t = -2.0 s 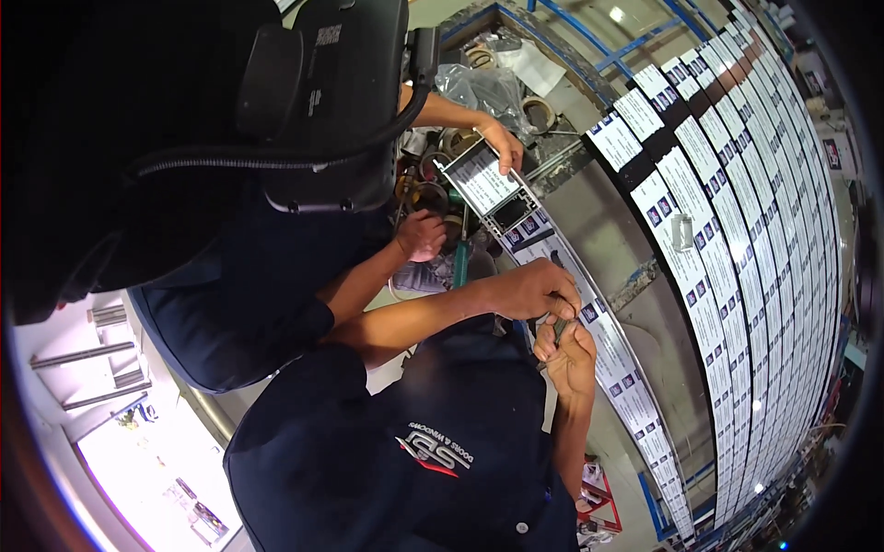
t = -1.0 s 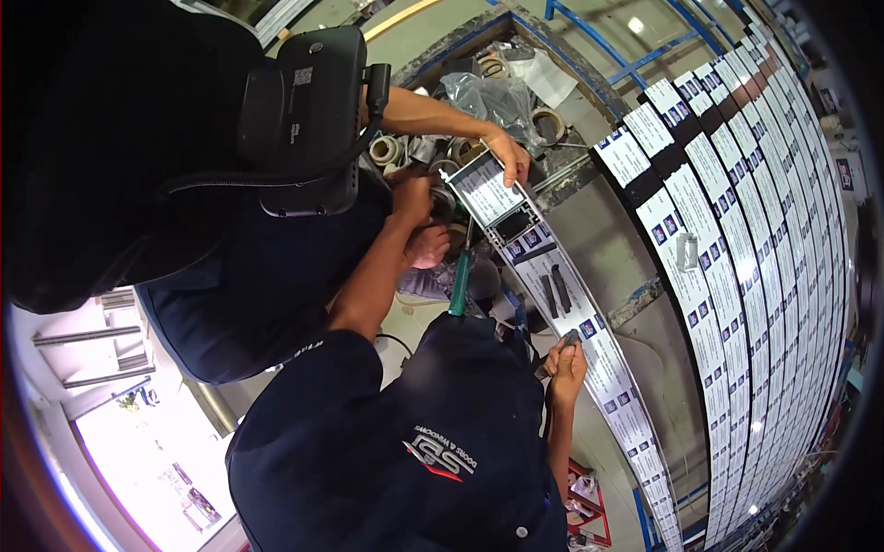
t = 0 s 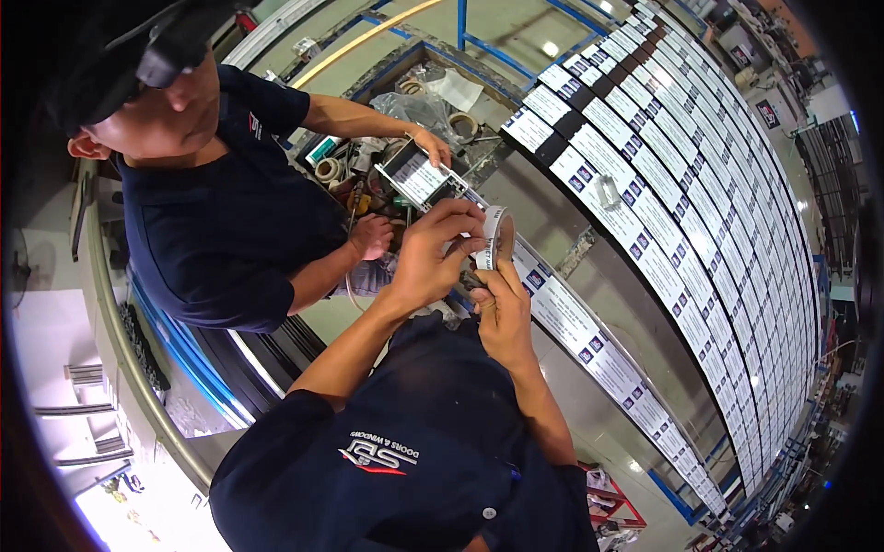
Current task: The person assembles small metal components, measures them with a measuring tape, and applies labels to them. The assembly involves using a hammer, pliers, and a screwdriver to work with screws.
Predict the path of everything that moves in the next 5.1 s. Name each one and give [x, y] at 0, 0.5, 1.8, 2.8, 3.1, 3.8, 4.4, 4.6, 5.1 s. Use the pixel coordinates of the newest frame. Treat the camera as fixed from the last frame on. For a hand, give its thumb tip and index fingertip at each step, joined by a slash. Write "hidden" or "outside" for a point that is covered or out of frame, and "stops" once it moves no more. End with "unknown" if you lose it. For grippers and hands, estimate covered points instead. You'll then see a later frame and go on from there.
roll of white printed label tape: [496, 239] [512, 231] [505, 291] [552, 252] [539, 250] [538, 254] [566, 246] [566, 260] [550, 244]
small dark metal bar: [474, 280] [535, 279] [528, 298] [552, 272] [559, 264] [538, 287] [555, 278] [548, 292] [551, 268]
left hand: [476, 246]/[480, 235] [489, 247]/[496, 241] [517, 258]/[510, 258] [560, 244]/[546, 270] [545, 257]/[532, 272] [531, 267]/[538, 243] [550, 268]/[558, 253] [543, 271]/[552, 263] [548, 259]/[549, 245]
right hand: [478, 281]/[478, 276] [538, 285]/[534, 275] [523, 288]/[526, 288] [573, 263]/[577, 247] [562, 260]/[564, 251] [547, 274]/[540, 281] [570, 278]/[549, 297] [563, 282]/[550, 312] [557, 280]/[552, 273]

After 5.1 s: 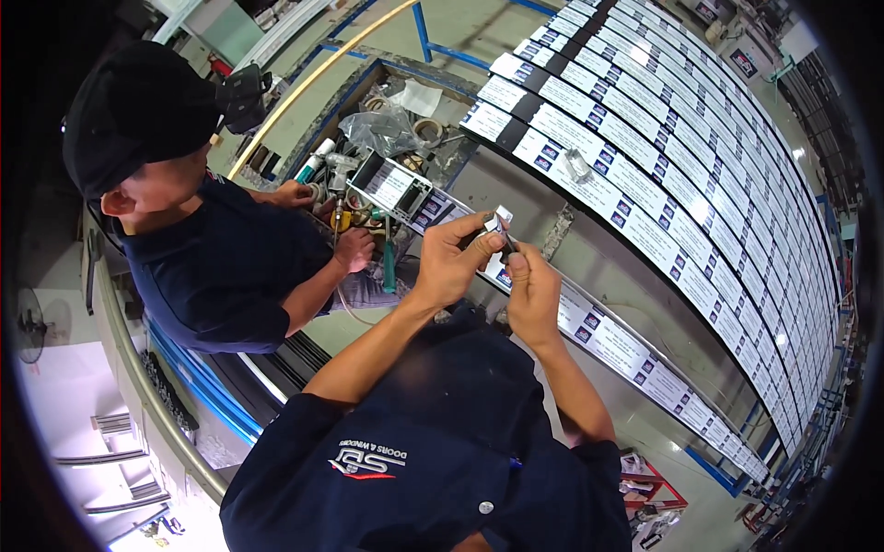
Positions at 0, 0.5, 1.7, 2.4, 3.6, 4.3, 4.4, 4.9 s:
roll of white printed label tape: [499, 221] [490, 223] [523, 240] [515, 237] [511, 293] [504, 311] [501, 310] [477, 344]
small dark metal bar: [507, 244] [508, 252] [514, 276] [514, 275] [533, 271] [522, 292] [526, 290] [514, 287]
left hand: [498, 235]/[501, 222] [500, 239]/[505, 238] [507, 268]/[524, 264] [513, 264]/[522, 258] [513, 308]/[492, 302] [506, 307]/[500, 290] [507, 301]/[511, 283] [495, 281]/[505, 321]
right hand: [512, 254]/[511, 250] [508, 262]/[518, 250] [530, 260]/[505, 300] [535, 260]/[516, 297] [525, 270]/[526, 270] [523, 297]/[522, 289] [522, 297]/[517, 288] [525, 287]/[514, 270]

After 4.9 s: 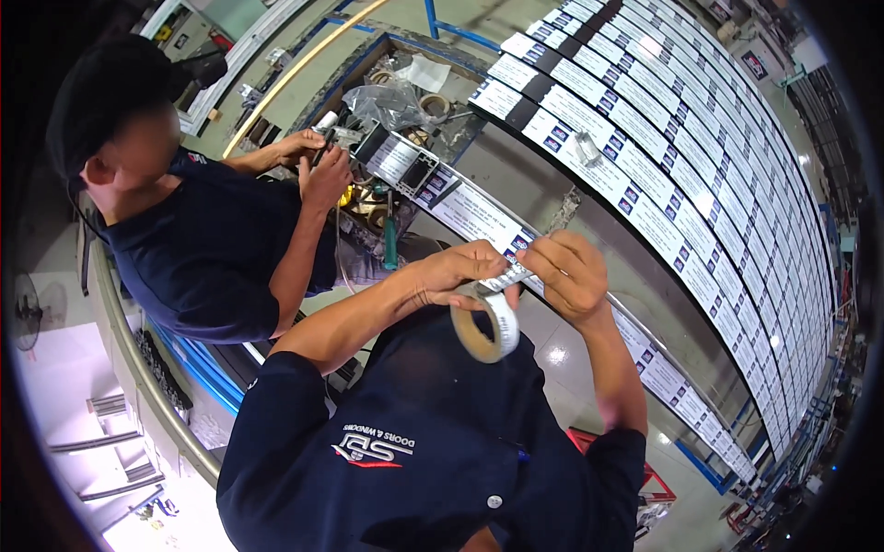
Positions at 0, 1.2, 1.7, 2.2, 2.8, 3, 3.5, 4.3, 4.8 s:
roll of white printed label tape: [485, 324] [476, 277] [494, 248] [367, 218] [373, 225] [371, 233] [337, 180] [355, 206] hidden
small dark metal bar: [525, 266] [510, 244] [508, 219] [565, 212] [488, 230] [469, 211] hidden hidden hidden
small dark metal bar: hidden [441, 193] [441, 193] [441, 193] [441, 193] [441, 193] [458, 194] [452, 192] [524, 204]
left hand: [506, 259]/[513, 301] [501, 237]/[481, 246] [511, 245]/[498, 250] [372, 204]/[370, 201] [362, 219]/[368, 210] [371, 233]/[371, 220] [336, 161]/[324, 154] [385, 168]/[376, 170] [510, 224]/[494, 219]
right hand: [536, 268]/[526, 249] [511, 256]/[513, 229] [522, 216]/[515, 206] [575, 200]/[574, 182] [479, 229]/[483, 220] [468, 212]/[464, 200] [473, 205]/[468, 193] [460, 188]/[462, 188] [532, 213]/[529, 214]

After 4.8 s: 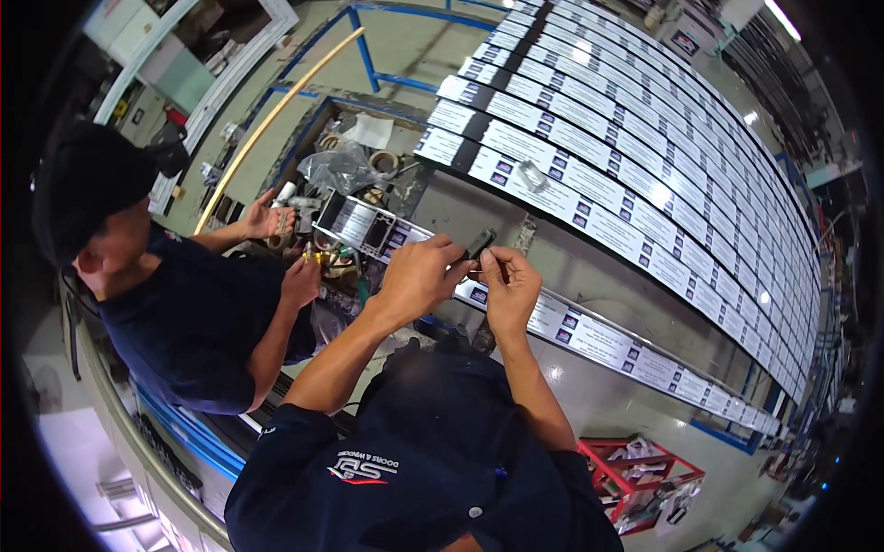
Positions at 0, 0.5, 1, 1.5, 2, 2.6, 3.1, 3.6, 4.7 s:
roll of white printed label tape: hidden hidden hidden [547, 313] hidden hidden [494, 304] [502, 305] [503, 265]
small dark metal bar: [477, 247] [524, 268] [569, 287] [577, 293] [538, 286] [511, 293] [508, 288] [512, 287] [519, 298]
left hand: [468, 267]/[453, 266] [506, 291]/[497, 286] [558, 292]/[558, 274] [565, 284]/[565, 269] [521, 292]/[526, 272] [508, 313]/[515, 272] [496, 316]/[507, 269] [497, 294]/[497, 282] [505, 284]/[507, 269]
right hand: [486, 253]/[485, 253] [518, 270]/[523, 276] [557, 301]/[568, 289] [562, 302]/[576, 282] [535, 294]/[541, 278] [516, 300]/[517, 282] [507, 296]/[509, 278] [510, 283]/[515, 285] [505, 296]/[519, 279]

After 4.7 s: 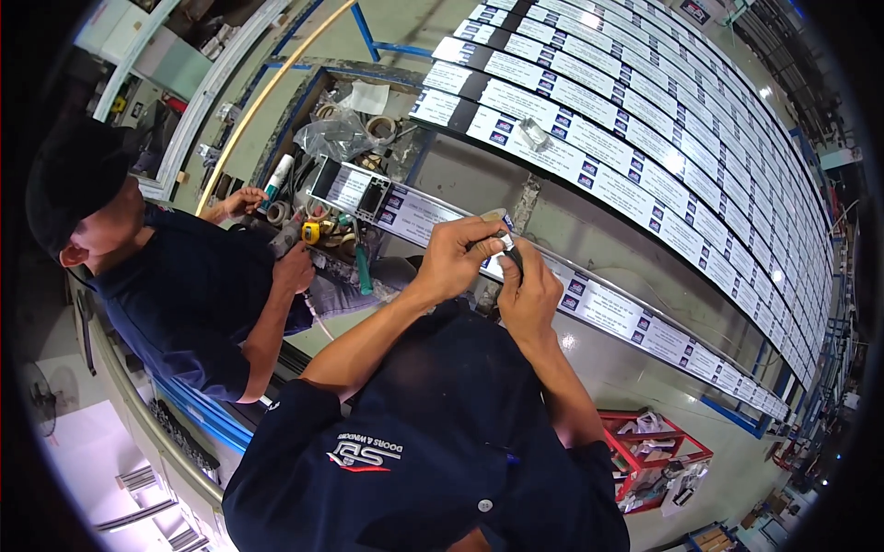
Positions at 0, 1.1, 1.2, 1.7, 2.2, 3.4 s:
roll of white printed label tape: [500, 224] [493, 221] [491, 228] [481, 246] [483, 228] [479, 230]
small dark metal bar: [514, 258] [494, 257] [486, 261] [496, 255] [485, 267] [481, 267]
left hand: [502, 244]/[504, 229] [491, 244]/[497, 228] [481, 248]/[491, 233] [488, 240]/[488, 236] [475, 250]/[490, 241] [474, 253]/[486, 239]
right hand: [501, 257]/[516, 239] [500, 256]/[489, 265] [500, 256]/[483, 277] [492, 263]/[500, 249] [501, 257]/[483, 281] [494, 257]/[470, 279]

